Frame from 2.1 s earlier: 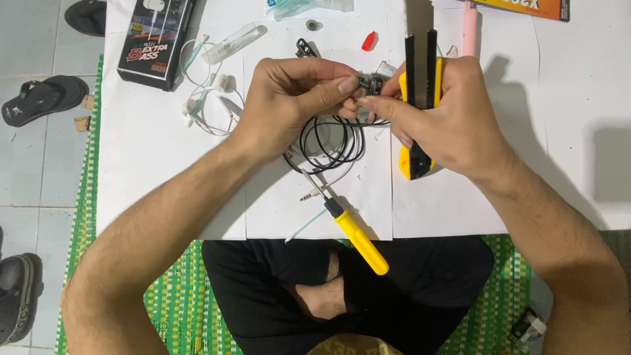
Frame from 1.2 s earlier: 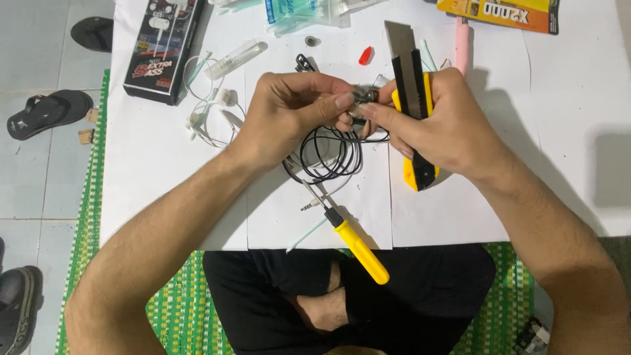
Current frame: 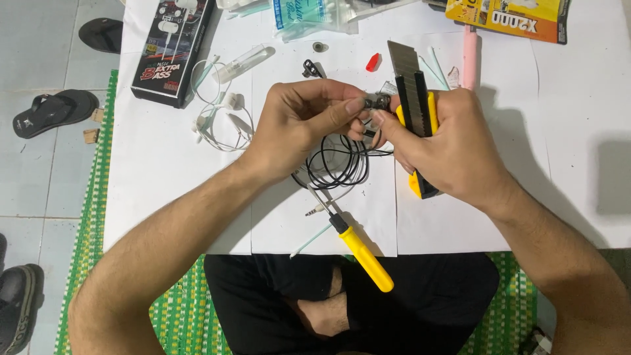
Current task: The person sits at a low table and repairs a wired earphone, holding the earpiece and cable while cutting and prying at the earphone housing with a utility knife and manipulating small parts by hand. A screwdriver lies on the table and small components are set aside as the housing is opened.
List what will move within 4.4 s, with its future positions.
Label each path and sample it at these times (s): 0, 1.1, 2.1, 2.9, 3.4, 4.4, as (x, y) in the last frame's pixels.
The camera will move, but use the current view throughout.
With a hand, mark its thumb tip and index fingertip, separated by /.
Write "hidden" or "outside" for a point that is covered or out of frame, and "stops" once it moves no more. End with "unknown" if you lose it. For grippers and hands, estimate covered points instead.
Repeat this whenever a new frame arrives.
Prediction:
yellow and black utility knife: (416, 116) (415, 118) (423, 114) (421, 115) (424, 111) (426, 105)
black wired earphone: (378, 103) (384, 104) (383, 100) (380, 101) (383, 94) (391, 90)
left hand: (354, 110)/(366, 103) (364, 125)/(369, 109) (359, 110)/(367, 100) (359, 116)/(369, 103) (359, 118)/(368, 106) (376, 118)/(377, 107)
right hand: (379, 124)/(389, 130) (382, 124)/(394, 144) (383, 120)/(393, 126) (383, 121)/(389, 119) (385, 113)/(391, 105) (391, 111)/(398, 109)

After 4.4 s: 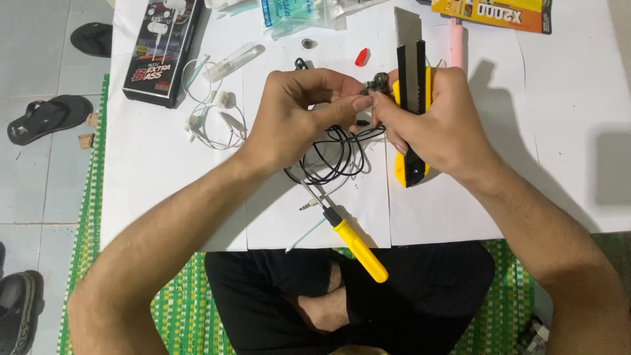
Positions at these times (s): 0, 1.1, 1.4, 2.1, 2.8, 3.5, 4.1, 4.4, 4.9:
yellow and black utility knife: (412, 98) (410, 99) (413, 98) (412, 99) (404, 109) (404, 109) (395, 119) (390, 123) (398, 122)
black wired earphone: (378, 84) (373, 89) (371, 88) (368, 88) (359, 96) (362, 97) (361, 108) stops
left hand: (363, 110)/(364, 100) (343, 104)/(350, 101) (349, 118)/(353, 101) (350, 119)/(351, 100) (344, 111)/(350, 89) (338, 113)/(349, 99) (338, 121)/(348, 114) (338, 126)/(346, 118) (341, 129)/(346, 120)
right hand: (379, 104)/(385, 102) (374, 110)/(378, 101) (372, 106)/(376, 100) (370, 107)/(371, 96) (365, 119)/(362, 106) (367, 118)/(368, 115) (365, 132)/(379, 138) (369, 135)/(389, 148) (368, 138)/(374, 128)

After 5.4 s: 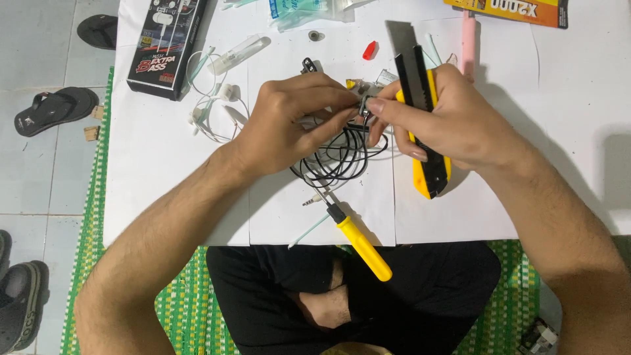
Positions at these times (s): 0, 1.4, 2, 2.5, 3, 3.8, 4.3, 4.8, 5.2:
yellow and black utility knife: (418, 105) (419, 105) (416, 106) (427, 100) (419, 99) (423, 94) (420, 98) (428, 100) (430, 98)
black wired earphone: (365, 106) (368, 103) (368, 103) (374, 95) (373, 94) (378, 84) (372, 89) stops
left hand: (348, 118)/(355, 106) (348, 109)/(366, 92) (351, 110)/(359, 97) (350, 104)/(356, 86) (354, 101)/(367, 80) (362, 99)/(371, 84) (353, 101)/(357, 79) (355, 103)/(357, 89) (354, 103)/(356, 91)
right hand: (378, 112)/(372, 115) (382, 108)/(379, 119) (381, 111)/(377, 114) (390, 95)/(381, 101) (380, 104)/(371, 87) (381, 95)/(379, 79) (382, 102)/(376, 92) (386, 103)/(380, 88) (385, 97)/(382, 86)

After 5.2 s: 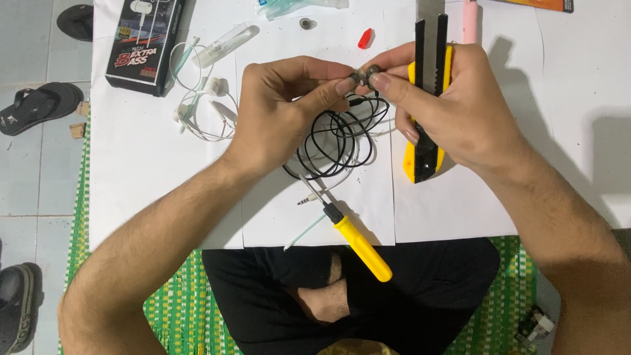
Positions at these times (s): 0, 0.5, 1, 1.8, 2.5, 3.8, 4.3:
yellow and black utility knife: (429, 84) (426, 85) (426, 86) (428, 87) (428, 87) (420, 91) (419, 93)
left hand: (347, 91)/(349, 78) (348, 97)/(351, 80) (346, 94)/(348, 76) (343, 87)/(351, 75) (346, 92)/(351, 72) (349, 96)/(352, 72) (355, 104)/(356, 71)
right hand: (381, 84)/(377, 71) (380, 98)/(388, 81) (379, 96)/(385, 79) (378, 97)/(384, 79) (382, 95)/(385, 79) (375, 95)/(385, 80) (376, 96)/(387, 83)

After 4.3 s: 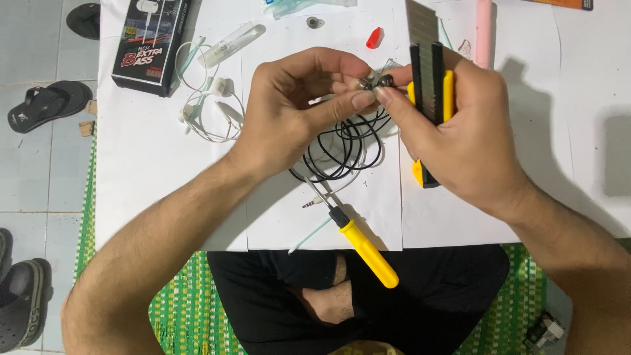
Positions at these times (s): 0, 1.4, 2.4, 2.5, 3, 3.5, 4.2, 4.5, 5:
yellow and black utility knife: (429, 97) (453, 96) (449, 94) (450, 95) (454, 95) (451, 95) stops
black wired earphone: (382, 83) (382, 88) (381, 100) (381, 100) (383, 92) (379, 86) (380, 83) (381, 83) (380, 94)
left hand: (363, 107)/(364, 73) (355, 99)/(366, 74) (357, 108)/(361, 82) (357, 108)/(361, 82) (345, 91)/(356, 70) (345, 92)/(356, 65) (353, 96)/(355, 73) (353, 99)/(356, 77) (355, 104)/(359, 80)
right hand: (384, 98)/(396, 86) (397, 101)/(397, 90) (384, 119)/(404, 106) (386, 118)/(404, 104) (397, 106)/(404, 92) (397, 98)/(387, 84) (397, 90)/(389, 80) (395, 99)/(396, 84) (385, 118)/(400, 102)

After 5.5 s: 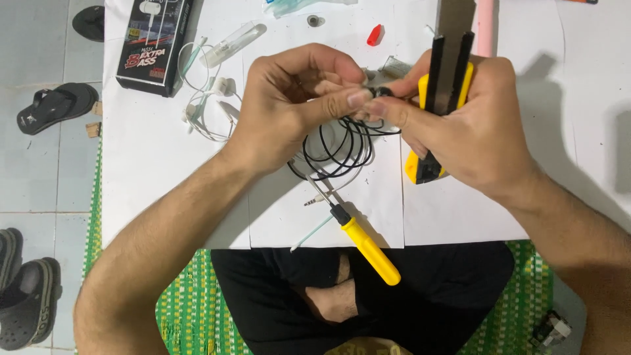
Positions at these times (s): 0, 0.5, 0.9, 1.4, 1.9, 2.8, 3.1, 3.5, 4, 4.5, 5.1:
yellow and black utility knife: (445, 90) (453, 89) (453, 84) (446, 82) (442, 82) (439, 88) (434, 96) (436, 92) (433, 91) (428, 92) (429, 95)
black wired earphone: (380, 94) (382, 81) (381, 71) (376, 77) (376, 79) (371, 88) (368, 93) (372, 88) (369, 81) (365, 83) (365, 85)
left hand: (358, 103)/(359, 81) (352, 98)/(363, 74) (352, 97)/(360, 75) (351, 98)/(357, 78) (350, 96)/(358, 78) (350, 98)/(360, 86) (351, 98)/(363, 83) (361, 98)/(372, 71) (353, 90)/(355, 88) (351, 93)/(356, 91) (350, 93)/(356, 103)
right hand: (378, 112)/(402, 101) (395, 94)/(399, 84) (399, 77)/(387, 66) (394, 85)/(387, 74) (390, 89)/(390, 77) (385, 91)/(377, 76) (387, 100)/(375, 84) (389, 92)/(378, 83) (382, 91)/(380, 78) (378, 98)/(374, 85) (380, 96)/(374, 93)

